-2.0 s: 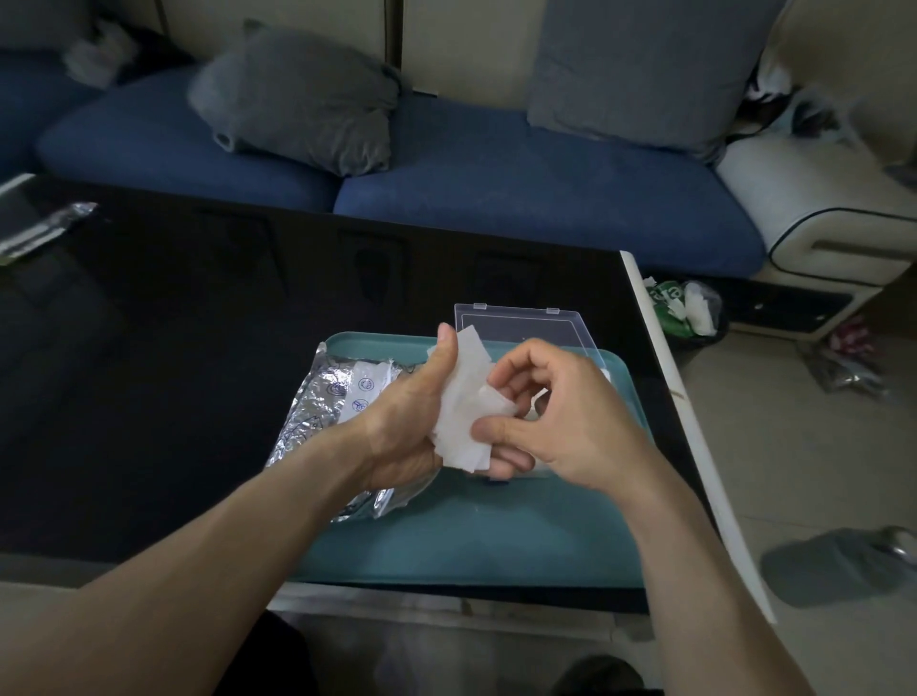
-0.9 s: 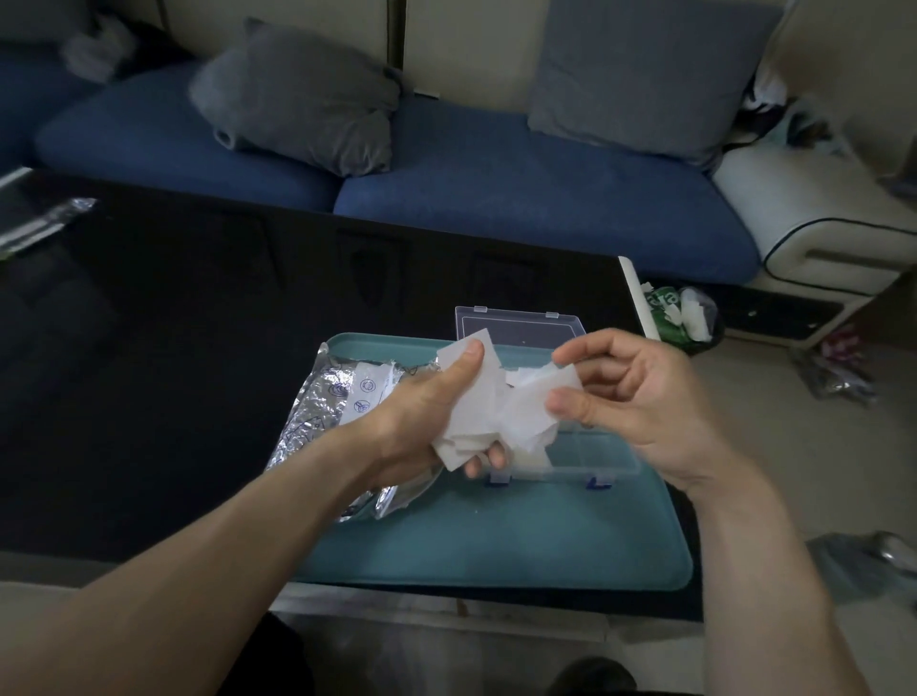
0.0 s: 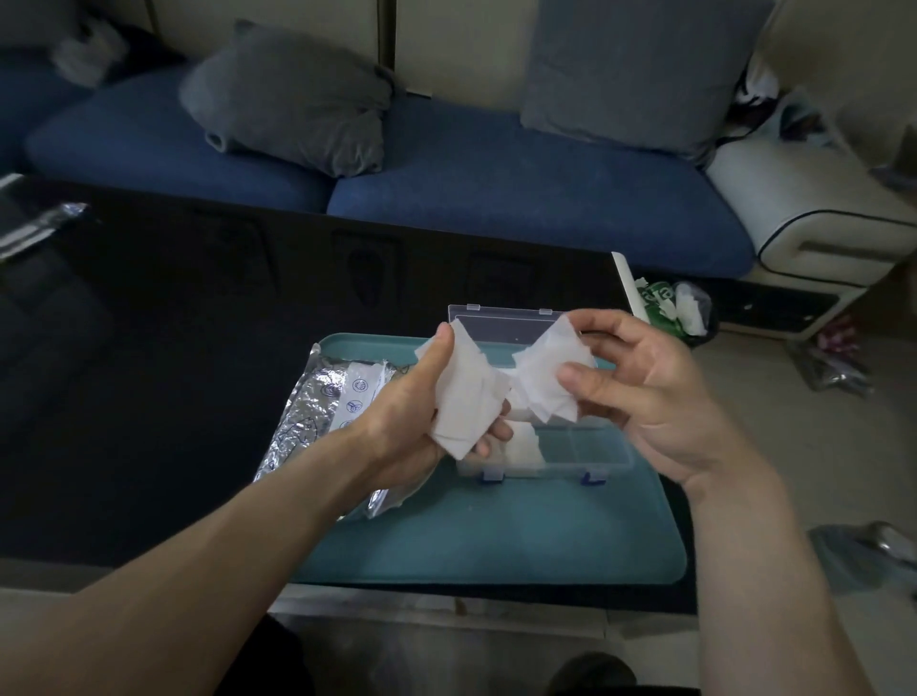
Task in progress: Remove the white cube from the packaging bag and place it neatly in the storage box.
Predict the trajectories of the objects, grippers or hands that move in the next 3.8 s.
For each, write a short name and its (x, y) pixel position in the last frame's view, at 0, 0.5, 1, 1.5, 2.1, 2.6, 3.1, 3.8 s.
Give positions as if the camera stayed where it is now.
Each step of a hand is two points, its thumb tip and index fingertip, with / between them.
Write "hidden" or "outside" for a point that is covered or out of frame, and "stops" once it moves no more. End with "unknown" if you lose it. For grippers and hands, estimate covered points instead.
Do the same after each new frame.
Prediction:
stack of white square pads: (502, 387) (485, 405) (472, 408) (503, 388) (511, 402) (514, 424) (513, 429) (501, 414)
left hand: (455, 324)/(514, 386) (470, 341)/(528, 382) (467, 359)/(504, 399) (468, 352)/(497, 396) (490, 406)/(504, 407) (496, 454)/(496, 475) (495, 393)/(528, 433) (468, 365)/(507, 395)
right hand: (565, 380)/(559, 328) (501, 432)/(498, 373) (475, 436)/(480, 408) (546, 386)/(537, 358) (552, 415)/(531, 399) (504, 388)/(515, 391) (494, 422)/(516, 428) (470, 413)/(495, 416)

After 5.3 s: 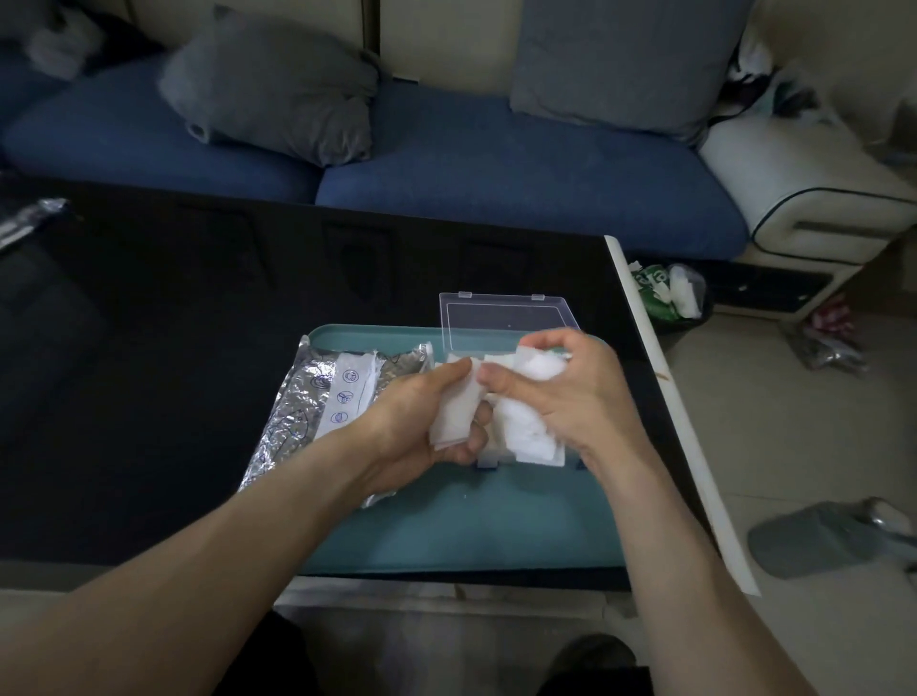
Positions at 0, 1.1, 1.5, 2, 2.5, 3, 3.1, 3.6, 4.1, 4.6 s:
stack of white square pads: (502, 408) (463, 415) (455, 418) (461, 408) (453, 428) (475, 390) (467, 396) (452, 407) (460, 405) (453, 417)
left hand: (479, 363)/(503, 393) (489, 348)/(522, 407) (509, 396)/(518, 390) (501, 391)/(503, 380) (496, 406)/(501, 392) (504, 370)/(529, 375) (504, 357)/(531, 371) (508, 393)/(504, 389) (509, 409)/(514, 393) (508, 405)/(510, 392)
right hand: (472, 375)/(511, 350) (496, 364)/(482, 334) (465, 450)/(465, 329) (429, 472)/(446, 344) (436, 471)/(426, 361) (464, 434)/(474, 356) (440, 468)/(455, 338) (432, 470)/(444, 361) (430, 477)/(453, 364) (426, 483)/(446, 379)

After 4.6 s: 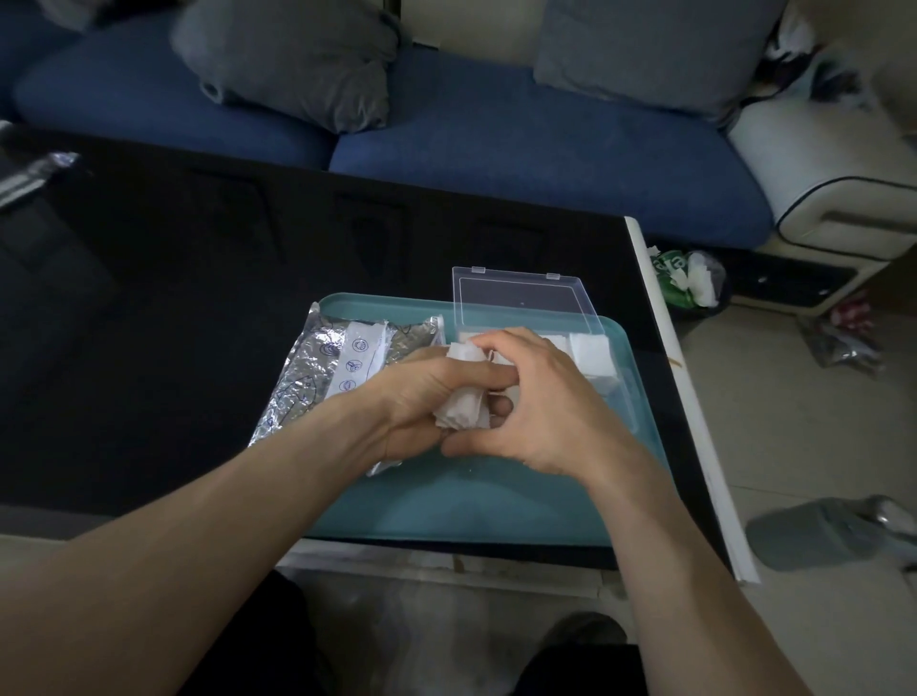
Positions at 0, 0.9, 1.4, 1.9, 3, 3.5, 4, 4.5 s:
stack of white square pads: (464, 389) (471, 379) (466, 377) (472, 385) (475, 385) (485, 383) (476, 388) (481, 380)
left hand: (522, 379)/(523, 366) (520, 385)/(522, 374) (522, 365)/(522, 357) (518, 376)/(513, 359) (521, 388)/(506, 348) (527, 380)/(515, 359) (526, 362)/(536, 364) (490, 387)/(524, 387)
right hand: (435, 453)/(458, 351) (435, 437)/(460, 330) (436, 438)/(462, 315) (436, 444)/(468, 357) (429, 442)/(463, 346) (435, 429)/(469, 354) (438, 440)/(461, 362) (460, 469)/(473, 342)

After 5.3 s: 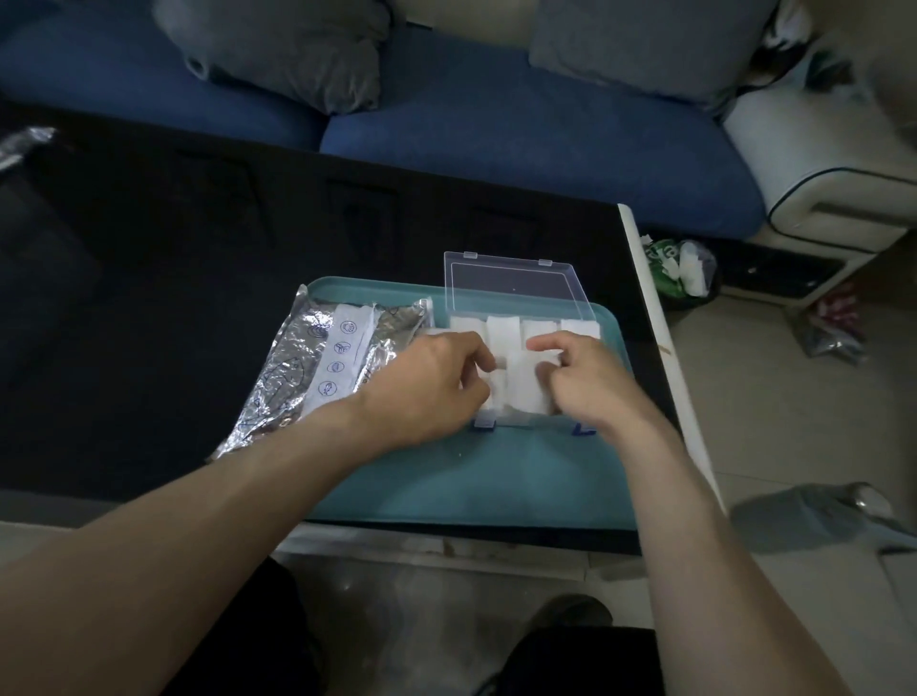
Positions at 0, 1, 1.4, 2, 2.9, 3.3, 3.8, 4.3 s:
stack of white square pads: hidden hidden hidden hidden (389, 387) (374, 396) (372, 397) (386, 370)
silver foil packaging bag: (330, 370) (330, 370) (330, 370) (306, 398) (308, 403) (315, 402) (305, 411) (302, 415)
left hand: (474, 373)/(490, 364) (489, 411)/(486, 387) (492, 411)/(484, 395) (437, 365)/(403, 310) (359, 336)/(354, 343) (351, 344)/(357, 342) (338, 345)/(344, 344) (347, 343)/(339, 337)
right hand: (542, 363)/(525, 340) (510, 371)/(531, 379) (543, 383)/(524, 386) (521, 361)/(515, 350) (429, 353)/(395, 344) (380, 406)/(368, 381) (364, 404)/(372, 361) (353, 394)/(385, 351)

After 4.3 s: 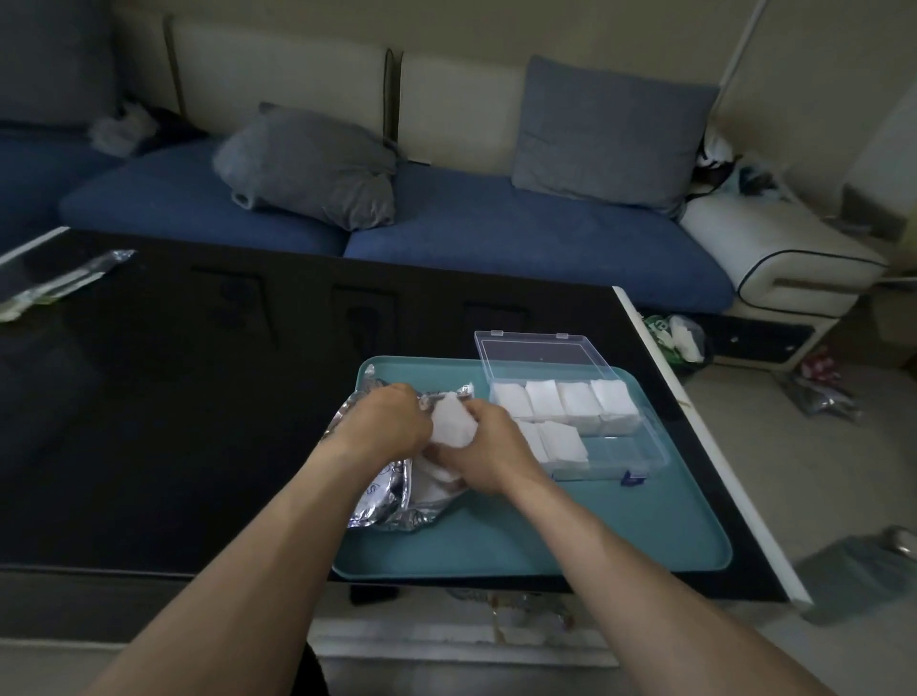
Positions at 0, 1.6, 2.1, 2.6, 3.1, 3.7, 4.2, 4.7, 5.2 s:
stack of white square pads: (451, 428) (506, 400) (487, 397) (507, 392) (515, 374) (515, 371) (517, 377) (530, 417) (522, 416)
silver foil packaging bag: (391, 466) (369, 430) stops
left hand: (414, 406)/(400, 404) (463, 358)/(519, 377) (475, 353)/(529, 394) (493, 365)/(512, 394) (516, 386)/(507, 388) (512, 382)/(506, 386) (505, 394)/(493, 399) (521, 432)/(517, 425) (524, 431)/(525, 425)
right hand: (423, 451)/(446, 412) (483, 421)/(497, 382) (471, 412)/(491, 396) (546, 395)/(563, 357) (568, 374)/(572, 372) (578, 378)/(574, 374) (614, 356)/(624, 344) (560, 427)/(573, 398) (553, 413)/(566, 389)

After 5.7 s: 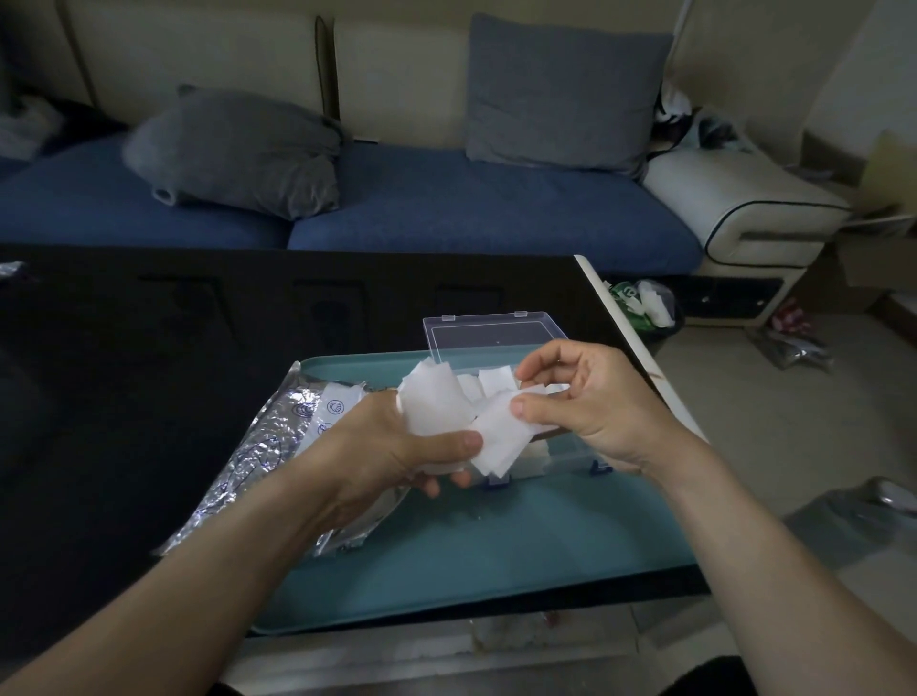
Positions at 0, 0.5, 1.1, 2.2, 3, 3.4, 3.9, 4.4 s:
stack of white square pads: (470, 418) (467, 422) (473, 431) (465, 492) (471, 464) (491, 422) (499, 404) (481, 419)
left hand: (482, 446)/(480, 432) (477, 446)/(468, 440) (473, 401)/(491, 426) (477, 416)/(504, 486) (467, 404)/(501, 454) (475, 387)/(510, 414) (466, 383)/(480, 409) (463, 396)/(479, 405)
right hand: (508, 410)/(514, 380) (511, 443)/(523, 399) (540, 419)/(540, 408) (480, 462)/(480, 450) (503, 450)/(515, 424) (551, 405)/(539, 380) (558, 376)/(559, 353) (494, 414)/(491, 385)

